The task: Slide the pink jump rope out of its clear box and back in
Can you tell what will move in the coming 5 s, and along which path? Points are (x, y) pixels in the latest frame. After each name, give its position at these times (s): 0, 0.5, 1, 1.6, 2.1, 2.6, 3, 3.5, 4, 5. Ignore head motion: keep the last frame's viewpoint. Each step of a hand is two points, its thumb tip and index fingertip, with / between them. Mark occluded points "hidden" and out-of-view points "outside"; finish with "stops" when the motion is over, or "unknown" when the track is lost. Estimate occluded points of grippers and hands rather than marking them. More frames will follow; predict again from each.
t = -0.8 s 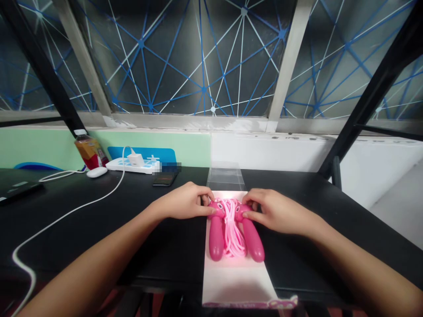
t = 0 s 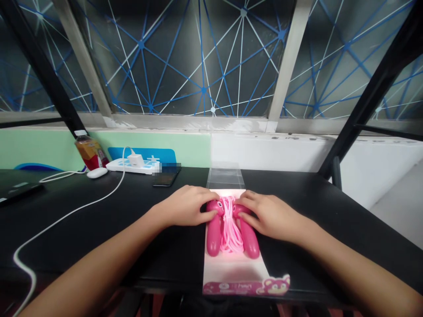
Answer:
pink jump rope: (231, 226) (229, 225) (231, 221) (229, 211) (228, 215) (230, 208) (231, 206) (231, 200) (230, 194) (230, 190)
pink and white cardboard insert: (232, 245) (231, 245) (232, 242) (233, 228) (231, 233) (232, 222) (232, 233) (232, 224) (230, 215) (230, 209)
clear plastic box: (225, 177) (225, 177) (225, 177) (226, 175) (225, 177) (229, 180) (230, 183) (231, 184) stops
left hand: (214, 212)/(221, 203) (215, 210)/(222, 205) (221, 209)/(222, 200) (209, 187)/(215, 178) (207, 191)/(214, 187) (213, 198)/(221, 193) (213, 195)/(221, 191) (212, 198)/(220, 193) (211, 199)/(217, 198) (212, 200)/(219, 201)
right hand: (242, 214)/(235, 207) (238, 220)/(238, 222) (229, 248)/(216, 224) (230, 235)/(219, 214) (229, 242)/(216, 221) (227, 233)/(220, 214) outside/(219, 270) (233, 298)/(216, 255) (230, 276)/(218, 242) (230, 257)/(223, 230)

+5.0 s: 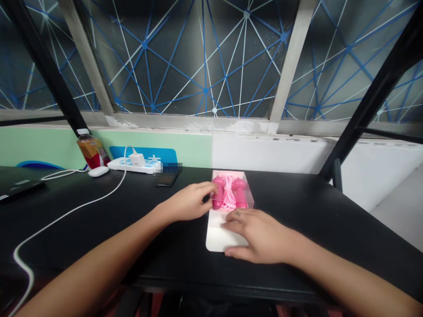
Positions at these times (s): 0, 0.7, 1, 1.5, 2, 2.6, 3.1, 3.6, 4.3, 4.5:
pink and white cardboard insert: (229, 210) (227, 205) (227, 203) (226, 197) stops
right hand: (228, 257)/(222, 230) (245, 221)/(233, 208) (242, 210)/(233, 192) (241, 215)/(231, 193) (243, 208)/(236, 196) (245, 207)/(238, 195) (246, 211)/(238, 198) (243, 208)/(238, 210) (240, 222)/(236, 211) (240, 225)/(235, 211)

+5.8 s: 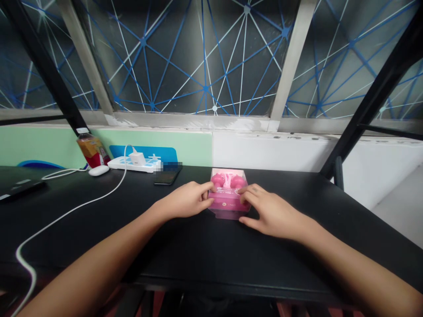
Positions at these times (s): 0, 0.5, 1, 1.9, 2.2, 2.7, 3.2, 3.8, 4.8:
right hand: (244, 218)/(240, 205) (245, 216)/(235, 192) (244, 211)/(236, 193) (245, 205)/(238, 200) (245, 204)/(238, 200) (245, 203)/(238, 201) stops

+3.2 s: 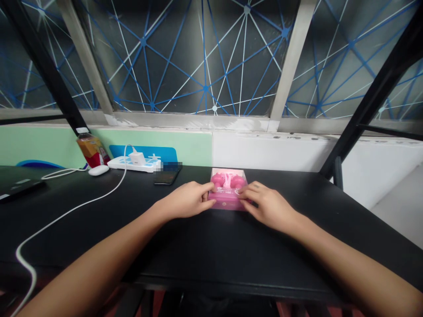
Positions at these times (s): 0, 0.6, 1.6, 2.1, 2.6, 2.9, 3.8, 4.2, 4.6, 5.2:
right hand: (244, 201)/(239, 202) (245, 201)/(240, 203) (247, 203)/(239, 203) (247, 204)/(239, 204) (246, 201)/(238, 200) (249, 199)/(240, 198) (247, 204)/(237, 200) (247, 205)/(236, 203) (246, 216)/(238, 219) (242, 218)/(232, 208)

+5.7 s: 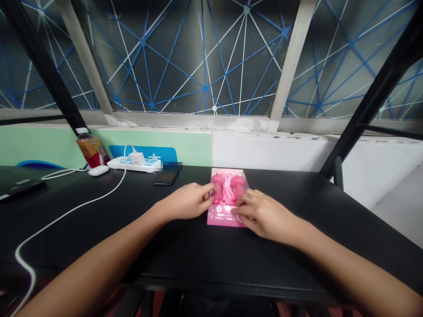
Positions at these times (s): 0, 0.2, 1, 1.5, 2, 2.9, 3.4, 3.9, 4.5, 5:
pink jump rope: (228, 188) (228, 188) (228, 189) (229, 188) (228, 196) (232, 218) (230, 211) (234, 217) (231, 215) (235, 219)
pink and white cardboard insert: (229, 202) (229, 202) (229, 202) (229, 204) (229, 219) (231, 244) (232, 232) (235, 236) stops
clear plastic box: (229, 187) (229, 187) (229, 186) (230, 185) (229, 183) (229, 177) (229, 174) (231, 177) stops
left hand: (213, 200)/(217, 198) (213, 200)/(217, 198) (214, 200)/(217, 198) (215, 198)/(215, 197) (212, 191)/(213, 189) (215, 184)/(218, 173) (214, 189)/(216, 182) (219, 204)/(220, 198) (217, 205)/(216, 198) (220, 208)/(223, 199)
right hand: (242, 216)/(234, 217) (241, 215)/(232, 213) (241, 217)/(228, 214) (242, 237)/(235, 245) (251, 261)/(227, 276) outside (245, 255)/(234, 251) (247, 207)/(243, 200) (248, 207)/(246, 202) (251, 211)/(249, 206)

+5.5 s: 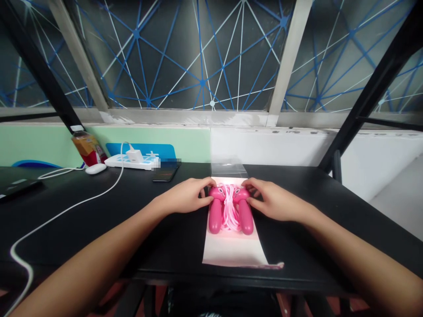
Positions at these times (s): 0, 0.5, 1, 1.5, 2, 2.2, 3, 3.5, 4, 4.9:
pink jump rope: (230, 208) (232, 207) (231, 205) (231, 200) (236, 197) (236, 198) (234, 202) (235, 197) (236, 189) (232, 179)
pink and white cardboard insert: (233, 226) (233, 226) (233, 226) (233, 217) (238, 212) (239, 212) (237, 222) (238, 215) (236, 216) (232, 194)
clear plastic box: (229, 169) (229, 169) (229, 169) (229, 169) (231, 165) (230, 164) (225, 169) (230, 171) (233, 175) (231, 177)
left hand: (214, 199)/(217, 189) (214, 197)/(220, 185) (214, 196)/(220, 185) (217, 192)/(221, 181) (215, 177)/(217, 171) (215, 178)/(220, 166) (210, 179)/(219, 171) (213, 185)/(226, 177) (215, 188)/(228, 178) (214, 189)/(228, 181)
right hand: (250, 200)/(242, 190) (252, 200)/(240, 195) (247, 196)/(240, 194) (230, 222)/(226, 194) (241, 216)/(226, 203) (242, 218)/(225, 204) (240, 226)/(224, 211) (240, 215)/(225, 203) (237, 298)/(225, 250) (247, 250)/(225, 217)

